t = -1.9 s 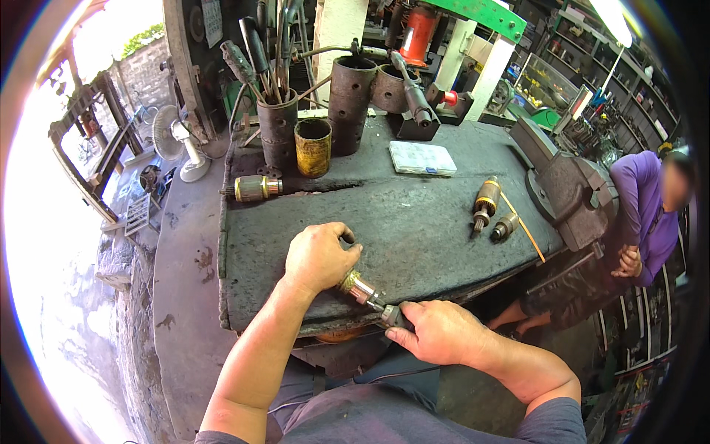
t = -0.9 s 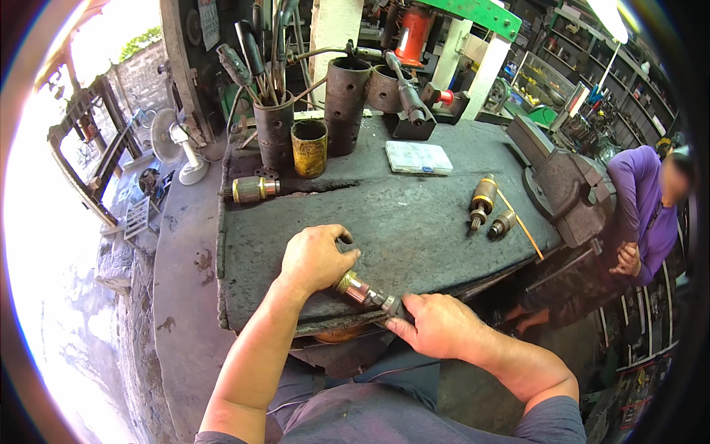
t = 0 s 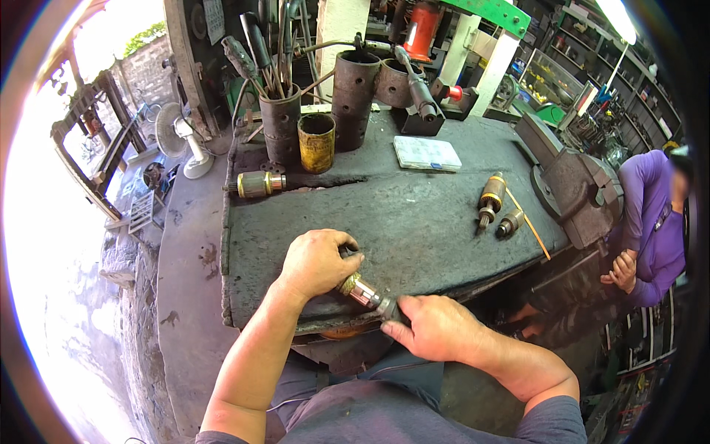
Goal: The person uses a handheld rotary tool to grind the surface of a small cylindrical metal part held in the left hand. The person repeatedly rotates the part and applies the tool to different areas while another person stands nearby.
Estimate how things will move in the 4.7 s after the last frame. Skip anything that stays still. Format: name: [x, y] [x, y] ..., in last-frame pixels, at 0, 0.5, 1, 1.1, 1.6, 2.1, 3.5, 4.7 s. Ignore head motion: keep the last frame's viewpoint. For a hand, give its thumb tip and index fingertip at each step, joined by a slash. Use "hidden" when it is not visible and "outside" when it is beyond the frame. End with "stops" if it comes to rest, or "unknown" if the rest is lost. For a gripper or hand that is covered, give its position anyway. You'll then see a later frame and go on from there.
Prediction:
metal motor armature: [353, 285] [351, 289] [350, 290] [350, 290] [350, 289] [340, 285] [325, 270] [326, 271]
handheld rotary tool: [395, 312] [393, 318] [390, 318] [389, 319] [392, 318] [433, 295] [425, 284] [427, 283]
left hand: [358, 259]/[349, 249] [355, 265]/[349, 257] [356, 263]/[349, 257] [357, 263]/[349, 256] [356, 263]/[348, 256] [345, 258]/[339, 252] [351, 225]/[340, 217] [351, 229]/[338, 221]
right hand: [386, 324]/[410, 315] [385, 330]/[407, 319] [382, 335]/[405, 322] [381, 332]/[404, 320] [386, 324]/[411, 316] [415, 268]/[411, 270] [421, 242]/[399, 250] [424, 244]/[401, 251]

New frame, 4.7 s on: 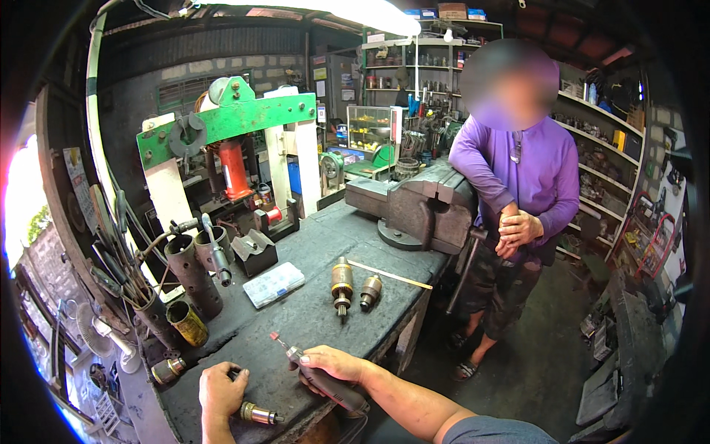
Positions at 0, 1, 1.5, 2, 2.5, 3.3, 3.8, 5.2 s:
metal motor armature: [251, 412] [250, 411] [254, 410] [251, 411] [248, 403] [239, 414] [243, 413] [269, 411]
handheld rotary tool: [325, 383] [325, 383] [326, 379] [325, 384] [318, 376] [318, 385] [321, 380] [316, 404]
right hand: [299, 359]/[291, 371] [299, 358]/[291, 371] [304, 361]/[295, 369] [301, 361]/[293, 370] [298, 355]/[291, 367] [293, 357]/[286, 374] [311, 340]/[294, 350] [310, 417]/[332, 404]

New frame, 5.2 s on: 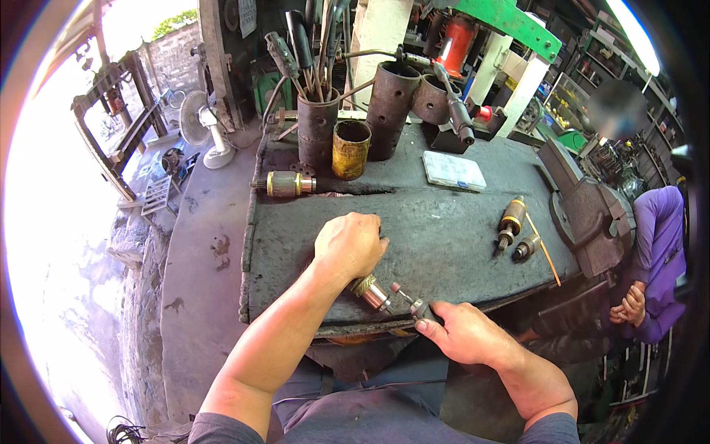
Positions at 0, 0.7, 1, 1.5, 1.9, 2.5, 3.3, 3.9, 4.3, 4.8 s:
handheld rotary tool: [426, 314] [416, 318] [415, 319] [413, 314] [405, 320] [406, 314] [406, 318] [413, 317] [409, 328] [405, 330]
right hand: [415, 325]/[434, 323] [405, 334]/[427, 327] [402, 335]/[425, 328] [400, 329]/[423, 323] [396, 330]/[418, 323] [397, 328]/[418, 321] [396, 332]/[417, 324] [401, 333]/[423, 327] [400, 338]/[422, 331] [398, 340]/[418, 332]

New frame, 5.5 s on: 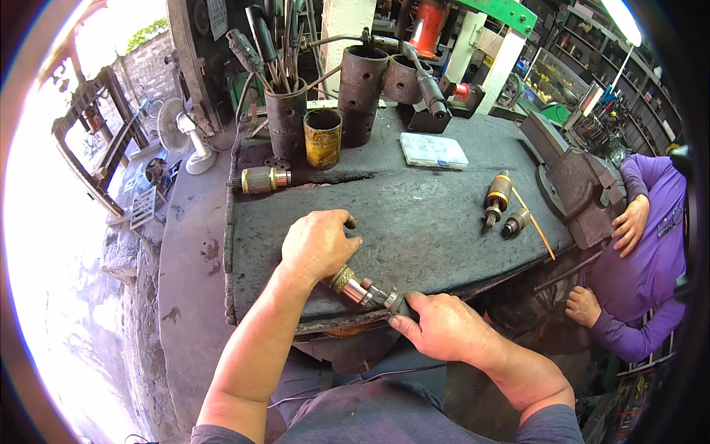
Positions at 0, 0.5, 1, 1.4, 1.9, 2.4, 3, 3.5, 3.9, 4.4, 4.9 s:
handheld rotary tool: [403, 306] [399, 309] [386, 314] [391, 306] [396, 301] [392, 306] [401, 308] [401, 314] [399, 320] [403, 313] [398, 308]

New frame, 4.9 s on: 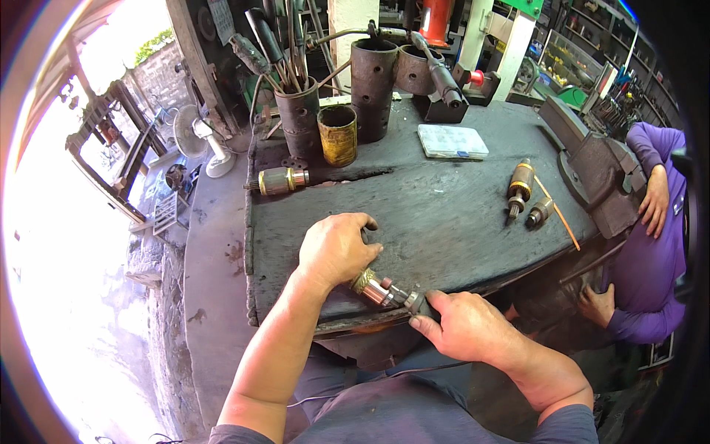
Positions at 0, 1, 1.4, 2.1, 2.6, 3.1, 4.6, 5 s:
handheld rotary tool: [422, 305] [409, 312] [413, 307] [406, 319] [407, 318] [418, 314] [412, 328] [417, 318]
left hand: [375, 249]/[369, 229] [370, 254]/[365, 235] [370, 253]/[366, 234] [371, 253]/[367, 233] [369, 251]/[367, 233] [370, 252]/[366, 232] [361, 255]/[362, 242] [363, 254]/[364, 240]
right hand: [411, 325]/[433, 316] [403, 326]/[425, 313] [401, 325]/[425, 313] [399, 332]/[421, 317] [401, 333]/[424, 320] [408, 332]/[431, 320] stops

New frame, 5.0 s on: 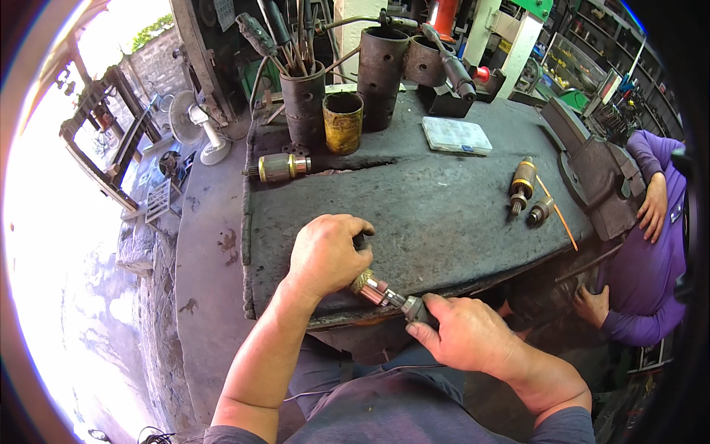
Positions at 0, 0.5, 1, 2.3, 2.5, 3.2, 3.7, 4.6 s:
handheld rotary tool: [419, 312] [419, 304] [412, 309] [408, 316] [411, 310] [405, 318] [416, 312] [410, 324]

